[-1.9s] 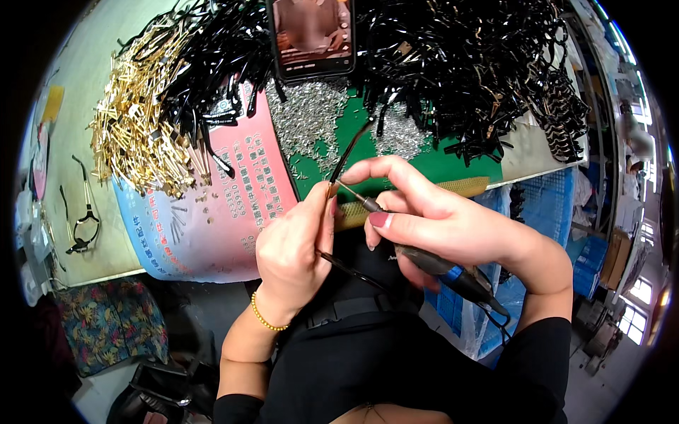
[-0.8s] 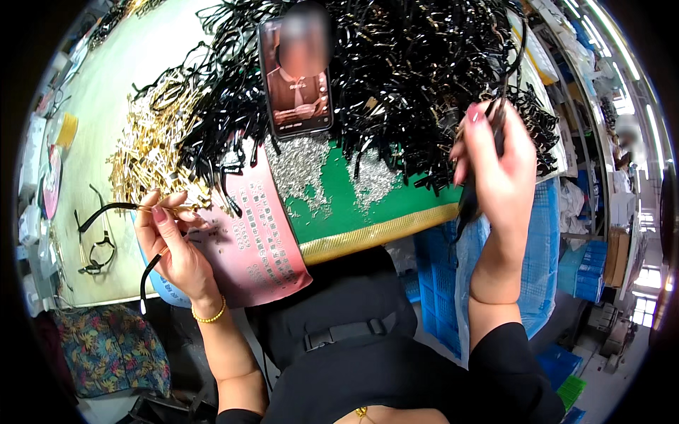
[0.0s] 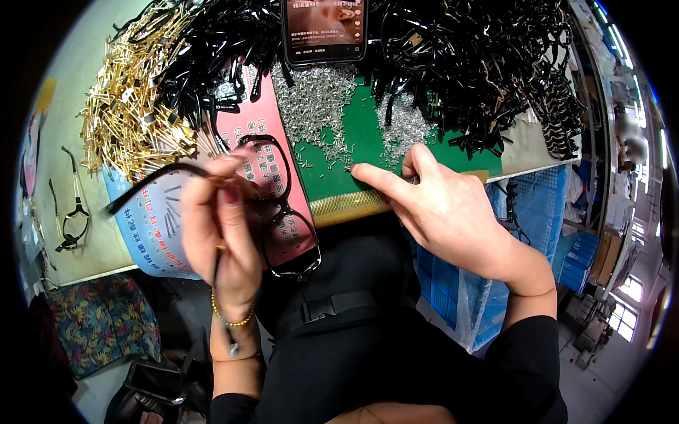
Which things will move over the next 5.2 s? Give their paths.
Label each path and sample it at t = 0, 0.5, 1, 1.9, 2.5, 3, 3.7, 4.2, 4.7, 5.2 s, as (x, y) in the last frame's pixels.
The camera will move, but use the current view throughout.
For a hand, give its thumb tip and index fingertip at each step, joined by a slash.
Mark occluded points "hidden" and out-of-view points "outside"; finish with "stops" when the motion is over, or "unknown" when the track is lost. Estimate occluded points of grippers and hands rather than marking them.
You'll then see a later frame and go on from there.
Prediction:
electric screwdriver: (416, 181) (403, 179) (368, 196) (364, 187) (358, 182) (446, 178) (378, 198) (398, 180) (394, 184) (447, 198)
black eyeglass front: (278, 207) (277, 207) (287, 258) (294, 259) (294, 255) (296, 256) (260, 173) (260, 173) (253, 151) (257, 152)
black and gold temple arm: (182, 166) (158, 98) (235, 138) (274, 156) (260, 129) (260, 129) (181, 65) (181, 65) (156, 69) (170, 60)
black and gold temple arm: (216, 278) (171, 178) (240, 196) (291, 197) (269, 184) (266, 185) (126, 202) (157, 229) (258, 307) (240, 294)
left hand: (228, 183)/(232, 161) (208, 128)/(217, 107) (262, 172)/(268, 160) (268, 192)/(274, 168) (273, 182)/(275, 168) (267, 186)/(274, 163) (154, 160)/(147, 132) (190, 225)/(183, 213) (291, 245)/(275, 246) (273, 240)/(265, 243)
right hand: (405, 201)/(368, 171) (395, 197)/(351, 166) (373, 219)/(312, 199) (370, 209)/(313, 187) (352, 195)/(312, 172) (335, 188)/(316, 162) (375, 204)/(369, 169) (400, 199)/(351, 171) (386, 205)/(330, 173) (364, 227)/(297, 209)

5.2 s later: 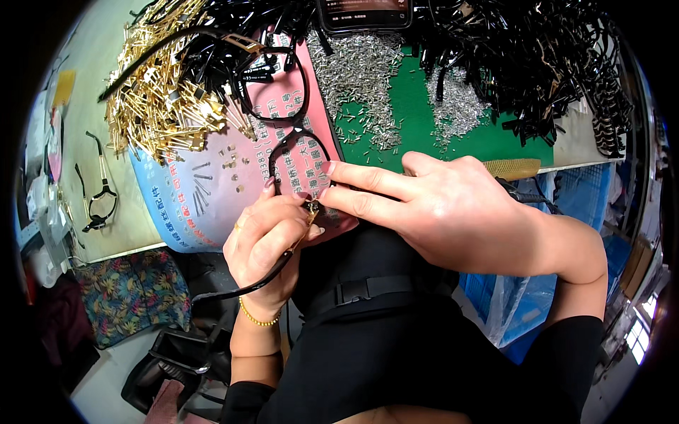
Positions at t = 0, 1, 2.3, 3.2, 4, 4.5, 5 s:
electric screwdriver: (501, 188) (501, 180) (440, 195) (544, 173) (582, 155) (505, 200) (491, 214)
black eyeglass front: (294, 125) (293, 122) hidden (105, 209) stops
gold temple piece: hidden hidden hidden hidden (232, 118) (411, 188) (400, 193)
black temple tip: hidden hidden hidden hidden (531, 130) (453, 193) (445, 200)
left hand: (309, 220)/(300, 224) (312, 224)/(304, 214) (107, 181)/(92, 183) (168, 88)/(154, 96) (270, 162)/(261, 152) (397, 211)/(406, 185) (380, 200)/(400, 179)
right hand: (409, 212)/(336, 188) (401, 208)/(344, 193) (415, 191)/(399, 177) (528, 162)/(519, 151) (543, 134)/(553, 126) (455, 208)/(445, 190) (459, 222)/(447, 201)

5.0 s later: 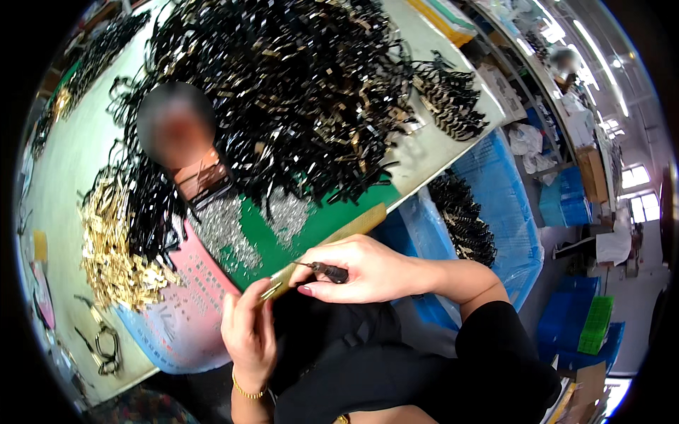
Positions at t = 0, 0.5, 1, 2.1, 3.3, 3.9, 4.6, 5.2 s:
electric screwdriver: (335, 273) (334, 275) (340, 297) hidden (271, 287) (180, 248) (341, 262) (321, 257)
gold temple piece: (272, 289) (281, 295) (303, 318) (240, 289) hidden (141, 319) (191, 334) (254, 345)
black temple tip: (296, 282) (296, 288) (313, 309) (227, 241) hidden (153, 312) (128, 276) (182, 308)
black temple tip: hidden hidden hidden hidden hidden (159, 254) (314, 259) (313, 251)
left hand: (264, 299)/(264, 282) (279, 305)/(279, 290) (300, 329)/(301, 326) (245, 293)/(244, 275) (209, 308)/(188, 288) (139, 314)/(130, 297) (129, 271)/(125, 283) (263, 303)/(263, 293)
right hand: (310, 291)/(299, 282) (306, 294)/(299, 283) (324, 314)/(319, 299) (332, 255)/(296, 245) (260, 301)/(242, 274) (189, 256)/(178, 245) (313, 276)/(319, 268) (289, 270)/(300, 257)

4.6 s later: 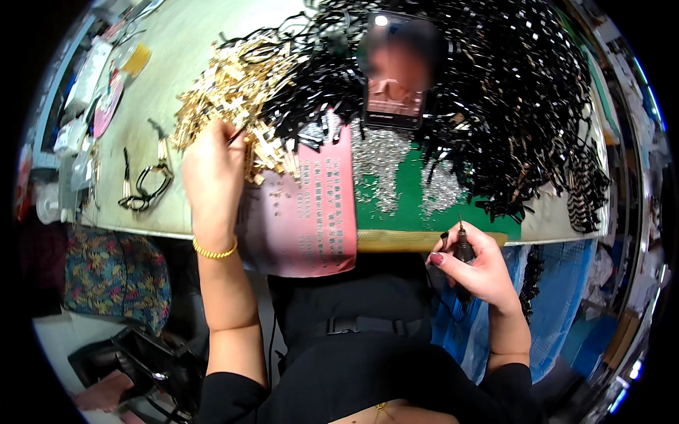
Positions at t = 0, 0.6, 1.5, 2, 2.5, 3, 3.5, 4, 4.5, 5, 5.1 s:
electric screwdriver: (464, 260) (477, 246) (466, 264) hidden hidden hidden (447, 284) (445, 249) (528, 210) (383, 273) (412, 261)
gold temple piece: (274, 230) (342, 282) (341, 268) (340, 261) (339, 257) (340, 255) hidden hidden hidden hidden hidden
black temple tip: (238, 135) (284, 200) (381, 320) (305, 279) (299, 270) (311, 262) (353, 260) (257, 218) (179, 178) (267, 267) (279, 267)
gold temple piece: hidden (396, 241) (419, 263) (361, 225) (358, 223) (368, 216) (373, 217) (352, 211) (329, 204) (305, 197) (311, 195)
black temple tip: (442, 242) (473, 237) (453, 256) (354, 188) (349, 182) (381, 175) (392, 180) (282, 143) (185, 119) (276, 164) (298, 164)
black eyeglass front: hidden hidden hidden hidden hidden hidden hidden hidden (546, 107) (338, 240) (343, 228)
left hand: (242, 131)/(228, 138) (381, 250)/(386, 240) (408, 276)/(419, 263) (365, 229)/(370, 228) (364, 227)/(367, 225) (369, 226)/(376, 215) (371, 231)/(376, 212) (254, 189)/(265, 179) (223, 151)/(234, 139) (309, 206)/(313, 187) (316, 205)/(324, 191)
right hand: (433, 255)/(439, 252) (443, 239)/(456, 234) (427, 269)/(441, 249) (455, 251)/(440, 225) (454, 248)/(437, 222) (443, 254)/(423, 228) (409, 243)/(395, 211) (434, 261)/(436, 222) (535, 116)/(538, 122) (358, 279)/(368, 277) (397, 268)/(405, 243)

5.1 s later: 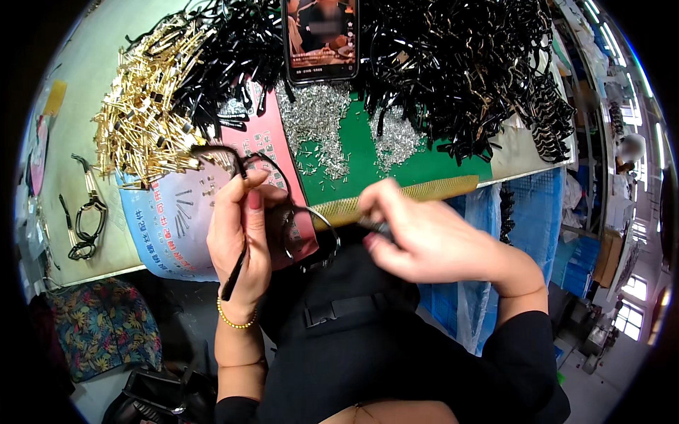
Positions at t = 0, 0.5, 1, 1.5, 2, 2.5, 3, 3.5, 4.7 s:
electric screwdriver: (380, 228) (397, 190) (395, 192) (391, 195) (356, 196) (354, 193) (348, 192) (433, 178) (384, 183)
black temple tip: (233, 276) (307, 246) (135, 198) (225, 170) (229, 169) (250, 162) (247, 163) (263, 149) hidden
gold temple piece: (246, 182) (306, 183) (202, 166) (266, 173) (270, 174) (272, 176) (275, 174) (276, 162) (236, 103)
black temple tip: (223, 151) (319, 148) (132, 166) (228, 148) (229, 151) (226, 158) (228, 154) (241, 123) (184, 81)
black eyeglass front: (292, 210) (291, 213) (284, 209) (297, 255) (298, 257) (299, 256) (300, 257) (294, 259) (264, 183)
left hand: (254, 192)/(260, 174) (305, 190)/(310, 184) (205, 168)/(208, 145) (267, 187)/(269, 168) (267, 185)/(269, 171) (270, 198)/(272, 183) (275, 187)/(275, 181) (274, 178)/(272, 164) (220, 267)/(222, 265)
right hand: (365, 240)/(367, 209) (392, 207)/(353, 183) (392, 209)/(351, 185) (378, 218)/(326, 188) (364, 214)/(312, 199) (364, 213)/(313, 197) (353, 208)/(303, 193) (335, 199)/(310, 167) (387, 203)/(337, 168)

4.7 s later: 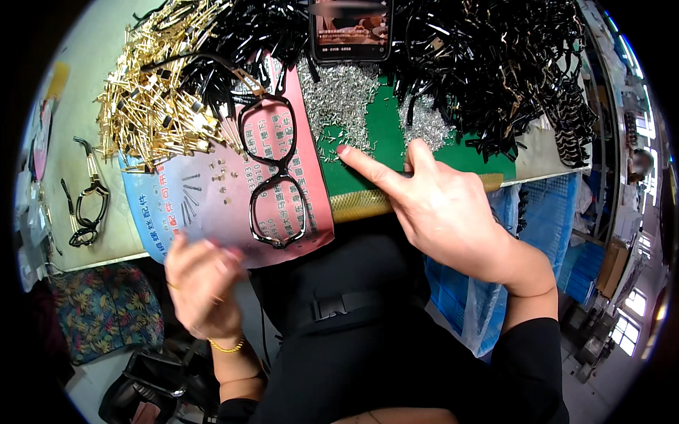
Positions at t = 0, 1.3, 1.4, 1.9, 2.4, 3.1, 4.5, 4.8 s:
electric screwdriver: (408, 175) (465, 192) (468, 194) (461, 187) (369, 193) (404, 199) (517, 210) (483, 226)
gold temple piece: hidden (288, 220) (286, 234) (282, 243) hidden hidden hidden hidden
black temple tip: hidden hidden (246, 287) (248, 307) (154, 386) hidden hidden hidden
gold temple piece: (248, 82) (204, 80) (211, 75) (228, 65) (145, 190) hidden hidden hidden
black temple tip: (191, 57) (141, 90) (139, 87) (152, 68) (89, 172) hidden hidden hidden
black eyeglass front: (278, 170) (263, 144) (268, 144) (274, 140) (228, 255) hidden hidden hidden
gold temple piece: hidden hidden hidden hidden hidden hidden (332, 186) (386, 214)
black temple tip: hidden hidden hidden hidden hidden hidden (433, 203) (427, 223)
left hand: (227, 261)/(230, 259) (268, 227)/(280, 221) (272, 225)/(282, 219) (281, 231)/(277, 228) (281, 278)/(254, 267) (112, 171)/(93, 161) (320, 208)/(331, 170) (386, 227)/(394, 208)
right hand: (409, 196)/(359, 156) (371, 223)/(318, 204) (371, 224)/(318, 203) (354, 219)/(322, 200) (350, 210)/(339, 191) (375, 202)/(371, 203) (479, 210)/(484, 203) (429, 233)/(431, 214)

